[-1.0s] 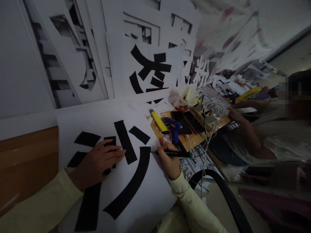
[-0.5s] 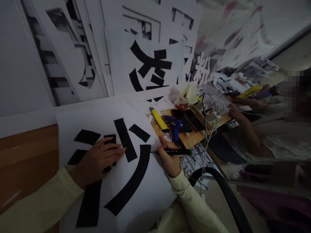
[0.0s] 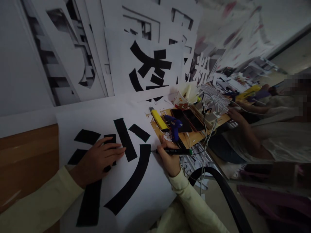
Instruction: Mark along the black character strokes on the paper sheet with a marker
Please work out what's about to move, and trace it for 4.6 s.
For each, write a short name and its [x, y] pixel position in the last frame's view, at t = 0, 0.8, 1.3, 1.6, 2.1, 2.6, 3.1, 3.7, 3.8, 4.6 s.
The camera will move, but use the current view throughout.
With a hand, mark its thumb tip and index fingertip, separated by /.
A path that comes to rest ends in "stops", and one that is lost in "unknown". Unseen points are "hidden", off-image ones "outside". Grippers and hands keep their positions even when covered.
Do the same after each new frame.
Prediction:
black marker with green end: [172, 151] [172, 152] [171, 153] [171, 153] [174, 166] [172, 165] [171, 165] [173, 163] [173, 163] [170, 169]
right hand: [158, 146]/[162, 154] [158, 147]/[162, 155] [156, 149]/[162, 158] [157, 149]/[163, 157] [158, 158]/[164, 168] [156, 159]/[162, 170] [156, 158]/[162, 169] [159, 155]/[164, 165] [159, 154]/[164, 165] [154, 165]/[162, 174]

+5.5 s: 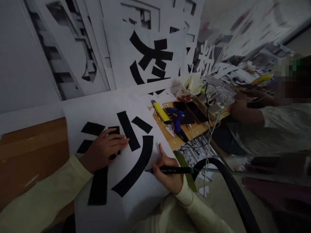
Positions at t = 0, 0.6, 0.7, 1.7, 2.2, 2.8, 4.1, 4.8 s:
black marker with green end: [171, 170] [169, 170] [170, 170] [174, 167] [170, 170] [165, 174] [161, 180] [158, 182]
left hand: [118, 147]/[130, 146] [118, 146]/[129, 146] [118, 147]/[129, 146] [112, 150]/[130, 145] stops
right hand: [153, 164]/[161, 175] [151, 165]/[159, 175] [152, 163]/[160, 173] [158, 159]/[163, 170] [153, 163]/[161, 173] [148, 169]/[156, 180] [143, 176]/[153, 185] [140, 179]/[149, 189]

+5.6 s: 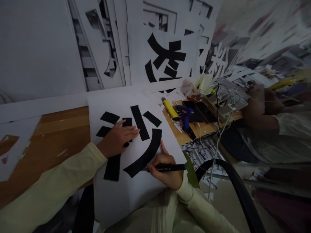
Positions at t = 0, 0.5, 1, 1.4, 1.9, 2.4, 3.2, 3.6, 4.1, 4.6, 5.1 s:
black marker with green end: [166, 168] [169, 166] [179, 162] [161, 177] [156, 177] [156, 177] [161, 175] [162, 174] [164, 172] [145, 166] [143, 167]
right hand: [149, 164]/[156, 172] [153, 160]/[160, 169] [162, 154]/[166, 163] [143, 169]/[152, 179] [139, 172]/[147, 181] [139, 171]/[147, 181] [145, 166]/[152, 178] [146, 166]/[152, 177] [148, 165]/[154, 175] [128, 163]/[136, 171] [127, 164]/[134, 173]

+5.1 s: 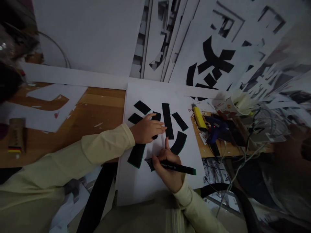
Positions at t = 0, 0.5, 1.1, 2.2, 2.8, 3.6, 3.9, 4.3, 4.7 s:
black marker with green end: [171, 166] [171, 167] [174, 170] [172, 167] [172, 167] [175, 168] [176, 168] [177, 168] [179, 168]
right hand: [154, 156]/[160, 167] [155, 157]/[161, 169] [157, 160]/[166, 171] [155, 156]/[160, 168] [155, 157]/[161, 168] [159, 155]/[165, 168] [160, 156]/[167, 168] [162, 156]/[168, 168] [163, 155]/[170, 168]

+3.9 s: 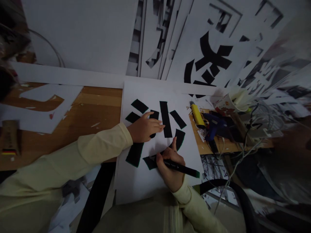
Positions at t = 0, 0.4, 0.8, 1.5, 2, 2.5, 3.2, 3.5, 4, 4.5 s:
black marker with green end: [174, 166] [175, 166] [177, 166] [181, 165] [183, 165] [183, 164] [186, 163] [188, 161] [190, 160] [192, 158]
right hand: [158, 154]/[165, 167] [160, 154]/[166, 166] [161, 154]/[168, 166] [165, 153]/[171, 164] [167, 152]/[173, 163] [167, 152]/[173, 163] [171, 150]/[176, 162] [173, 149]/[178, 161] [176, 147]/[182, 159] [179, 145]/[183, 156]

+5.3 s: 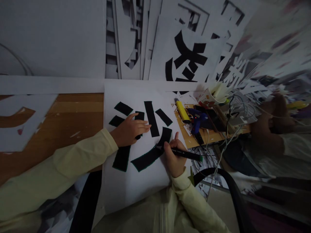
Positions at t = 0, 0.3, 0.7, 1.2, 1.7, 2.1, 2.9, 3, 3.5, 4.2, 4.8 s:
black marker with green end: [180, 152] [179, 152] [180, 151] [187, 149] [186, 132] [184, 132] [185, 136] [185, 136] [185, 137] [184, 132] [194, 140]
right hand: [166, 142]/[171, 152] [165, 142]/[171, 152] [167, 141]/[172, 151] [175, 136]/[178, 147] [175, 123]/[178, 132] [174, 123]/[177, 132] [174, 128]/[178, 137] [174, 128]/[178, 137] [173, 130]/[179, 139] [174, 124]/[179, 134] [182, 126]/[183, 132]

